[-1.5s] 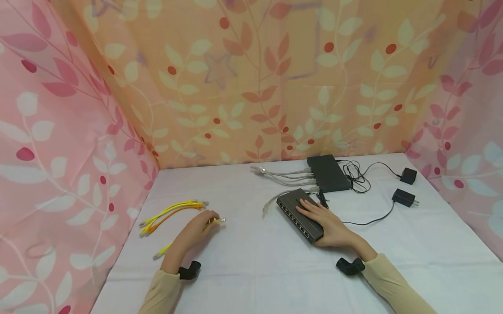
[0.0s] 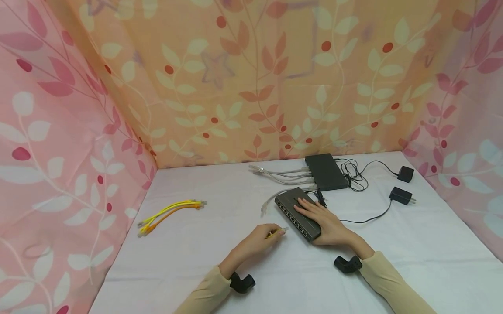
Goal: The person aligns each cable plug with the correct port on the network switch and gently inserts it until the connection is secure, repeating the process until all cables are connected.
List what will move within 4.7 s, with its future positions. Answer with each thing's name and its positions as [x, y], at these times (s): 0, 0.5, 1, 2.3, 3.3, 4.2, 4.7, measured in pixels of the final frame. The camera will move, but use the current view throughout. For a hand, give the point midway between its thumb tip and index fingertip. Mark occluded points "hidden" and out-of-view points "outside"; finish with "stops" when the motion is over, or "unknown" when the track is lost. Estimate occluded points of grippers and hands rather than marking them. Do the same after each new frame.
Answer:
neon yellow Ethernet cable: [270, 234] [253, 268] [266, 263] [272, 261] stops
left hand: [283, 235] [297, 244] [300, 245] [305, 243] [263, 216] [199, 202] [193, 207]

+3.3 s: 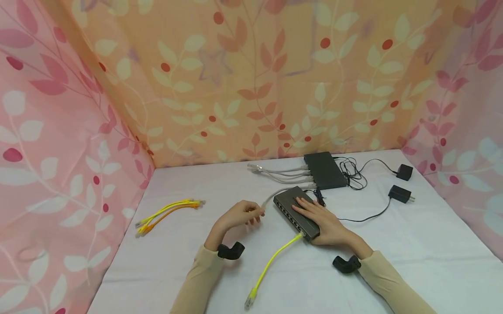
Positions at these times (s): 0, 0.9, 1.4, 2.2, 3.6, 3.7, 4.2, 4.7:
orange Ethernet cable: [167, 214] [167, 214] [161, 220] [155, 240] [213, 227] [216, 227] [226, 233] [235, 237]
left hand: [262, 216] [198, 202] [191, 207] [194, 210] [233, 210] [237, 211] [252, 220] [264, 229]

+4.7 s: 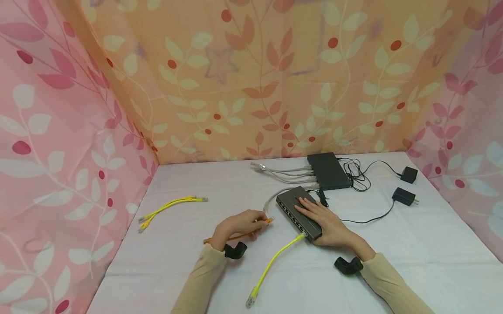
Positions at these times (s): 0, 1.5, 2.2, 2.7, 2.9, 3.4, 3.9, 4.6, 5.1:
orange Ethernet cable: [238, 235] [241, 242] [245, 236] [248, 233] [249, 233] [268, 236] stops
left hand: [266, 228] [293, 231] [294, 233] [294, 232] [293, 232] [290, 224] [270, 208] [237, 191] [217, 191]

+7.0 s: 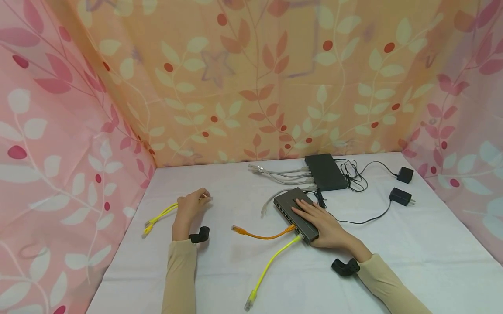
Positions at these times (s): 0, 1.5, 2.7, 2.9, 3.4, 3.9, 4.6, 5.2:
neon yellow Ethernet cable: [169, 209] [232, 200] [236, 240] [240, 242] [251, 248] [254, 247] [255, 247] [256, 244]
left hand: [208, 199] [244, 202] [273, 216] [278, 218] [284, 222] stops

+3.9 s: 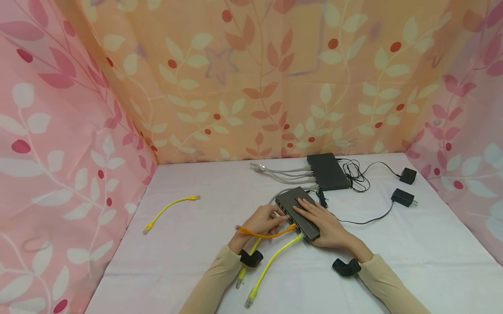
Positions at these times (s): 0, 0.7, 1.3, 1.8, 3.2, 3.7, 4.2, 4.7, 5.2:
left hand: [286, 221] [286, 219] [287, 218] [284, 217] [221, 191] [204, 191] [195, 196] [193, 199] [198, 199]

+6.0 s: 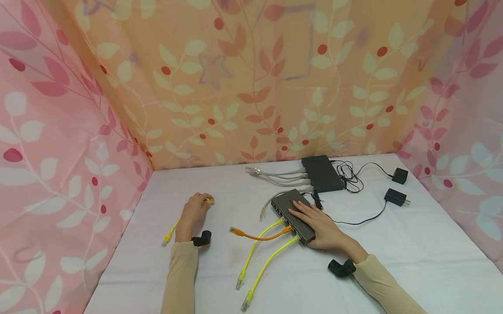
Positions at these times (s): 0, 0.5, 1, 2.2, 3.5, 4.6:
golden yellow Ethernet cable: [178, 223] [218, 200] [229, 200] [231, 258] [249, 240] [253, 232]
left hand: [209, 203] [221, 202] [233, 203] [262, 211] [274, 216] [275, 215]

